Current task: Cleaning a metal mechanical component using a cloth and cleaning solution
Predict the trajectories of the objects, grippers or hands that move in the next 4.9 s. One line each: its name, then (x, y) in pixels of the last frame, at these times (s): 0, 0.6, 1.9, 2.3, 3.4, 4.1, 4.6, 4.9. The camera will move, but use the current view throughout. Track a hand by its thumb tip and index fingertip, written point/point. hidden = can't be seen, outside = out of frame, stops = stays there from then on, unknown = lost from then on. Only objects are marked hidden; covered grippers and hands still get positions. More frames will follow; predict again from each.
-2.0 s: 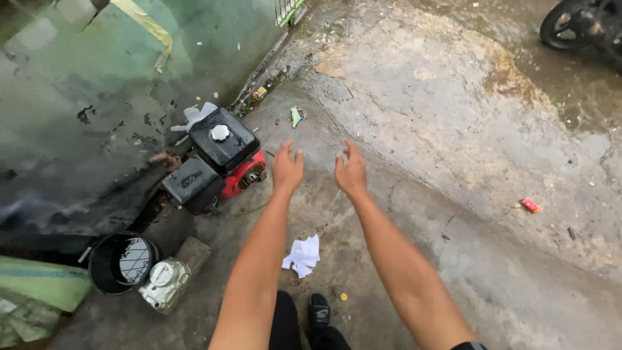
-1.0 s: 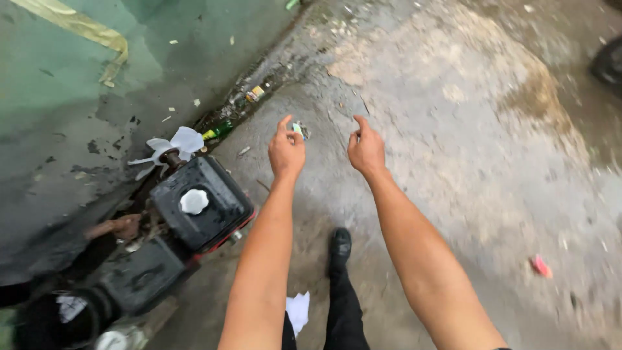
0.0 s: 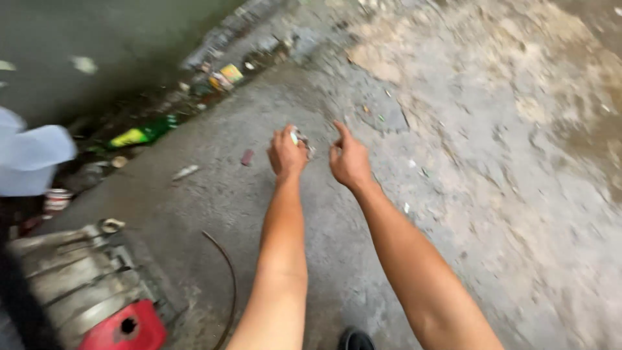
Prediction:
blue, green and yellow detergent sachet: (294, 137) (309, 150) (296, 143) outside hidden hidden hidden hidden
left hand: (299, 143)/(292, 129) (301, 164)/(300, 162) (324, 160)/(315, 144) unknown
right hand: (332, 148)/(334, 122) (348, 163)/(348, 148) (307, 177)/(334, 172) outside unknown

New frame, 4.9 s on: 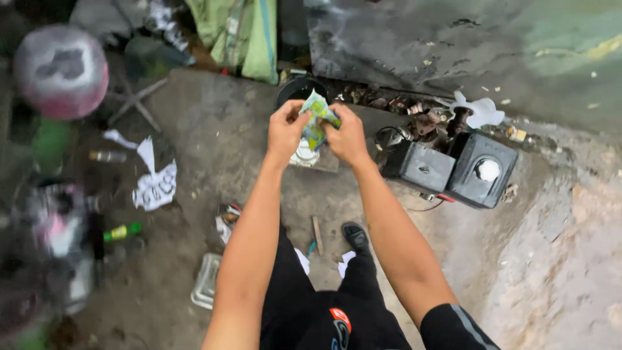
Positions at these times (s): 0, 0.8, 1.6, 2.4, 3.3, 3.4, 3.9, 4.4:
blue, green and yellow detergent sachet: (317, 117) (308, 120) (303, 126) (305, 133) (303, 142) (302, 142) (302, 133) (295, 138)
left hand: (311, 113)/(309, 105) (304, 117)/(304, 112) (298, 122)/(299, 115) (293, 128)/(293, 123) (291, 138)/(292, 134) (290, 138)/(290, 134) (296, 129)/(296, 122) (294, 135)/(288, 134)
right hand: (319, 120)/(324, 113) (310, 122)/(313, 119) (310, 129)/(310, 126) (315, 136)/(316, 133) (314, 145)/(315, 141) (314, 146)/(315, 142) (306, 146)/(306, 140) (298, 147)/(300, 142)

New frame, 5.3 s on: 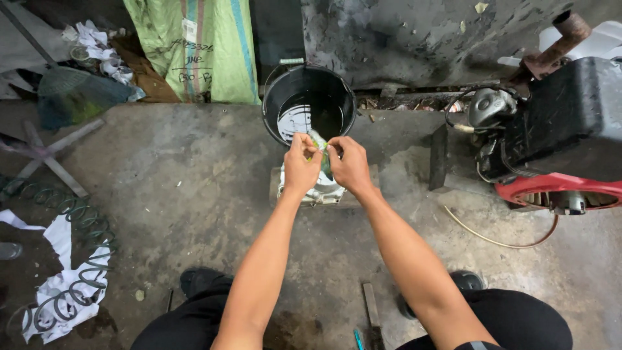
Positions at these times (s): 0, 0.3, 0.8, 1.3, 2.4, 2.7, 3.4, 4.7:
blue, green and yellow detergent sachet: (320, 149) (323, 144) (324, 158) (326, 151) (322, 159) (325, 165) (323, 164) (339, 170)
left hand: (318, 152)/(310, 146) (310, 152)/(310, 144) (312, 156)/(312, 155) (319, 161)/(316, 165) (305, 157)/(306, 151) (316, 156)/(317, 155) (314, 151)/(312, 152) (324, 150)/(329, 152)
right hand: (328, 147)/(327, 144) (321, 156)/(320, 156) (321, 166)/(326, 168) (330, 159)/(332, 152) (335, 164)/(334, 154) (340, 161)/(334, 152) (340, 159)/(333, 159) (350, 150)/(336, 155)

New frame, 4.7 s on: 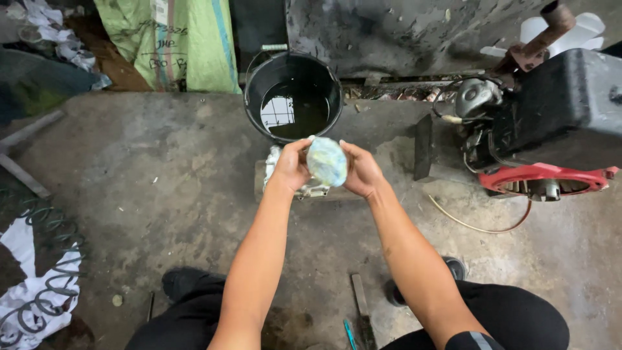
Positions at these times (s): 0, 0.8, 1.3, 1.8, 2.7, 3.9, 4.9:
blue, green and yellow detergent sachet: (327, 161) (323, 167) (340, 148) (341, 144) (349, 156) (352, 168) (360, 175)
left hand: (311, 141)/(316, 143) (313, 149)/(320, 151) (309, 143)/(317, 140) (315, 143)/(322, 139) (323, 150)/(324, 141) (328, 125)/(333, 122) (384, 177)/(387, 170)
right hand: (338, 141)/(324, 146) (337, 140)/(326, 147) (359, 129)/(346, 134) (365, 131)/(354, 136) (374, 136)/(365, 140) (376, 150)/(373, 153) (459, 157)/(452, 155)

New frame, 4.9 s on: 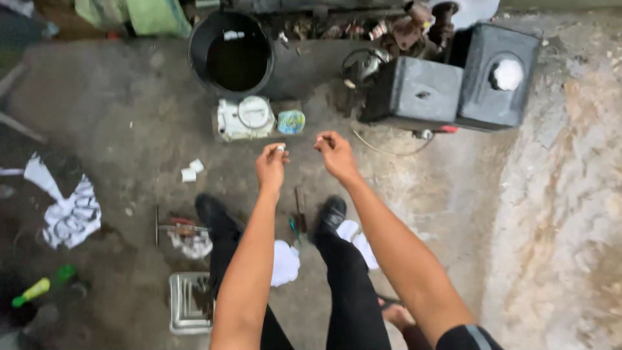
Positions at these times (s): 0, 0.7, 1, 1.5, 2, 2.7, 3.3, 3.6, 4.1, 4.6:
large ragged white cloth: (360, 243) (360, 243) (360, 243) (360, 243) (360, 243) (363, 251) (355, 240) (372, 247) (392, 257) (406, 287)
left hand: (281, 148)/(282, 143) (374, 165)/(376, 160) (382, 202)/(378, 189) (379, 310)/(375, 311) (365, 291)/(364, 280) (365, 261)/(370, 250) (351, 256)/(360, 250) (380, 263)/(379, 251) (392, 268)/(396, 267) (410, 307)/(413, 309)
right hand: (319, 140)/(316, 138) (397, 168)/(393, 165) (413, 204)/(416, 192) (419, 315)/(416, 303) (419, 309)/(419, 301) (391, 274)/(393, 269) (392, 279)/(394, 273) (397, 283)/(399, 276) (395, 287)/(397, 279) (396, 301)/(394, 285)

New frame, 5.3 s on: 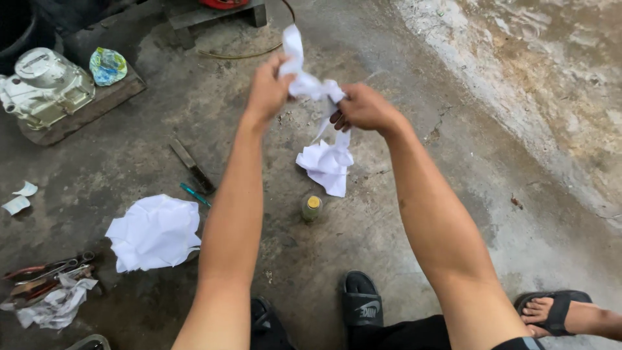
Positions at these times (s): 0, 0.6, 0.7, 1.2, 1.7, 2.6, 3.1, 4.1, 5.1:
large ragged white cloth: (311, 87) (344, 90) (349, 83) (350, 34) (310, 44) (296, 55) outside hidden outside
left hand: (295, 75)/(297, 59) (335, 123)/(332, 100) (344, 141)/(340, 116) (325, 33)/(325, 28) (297, 34)/(298, 22) (305, 68)/(302, 59) outside unknown
right hand: (337, 102)/(332, 114) (373, 47)/(368, 56) (372, 46)/(367, 51) (391, 43)/(381, 61) (321, 112)/(312, 85) (316, 48)/(309, 50) outside unknown

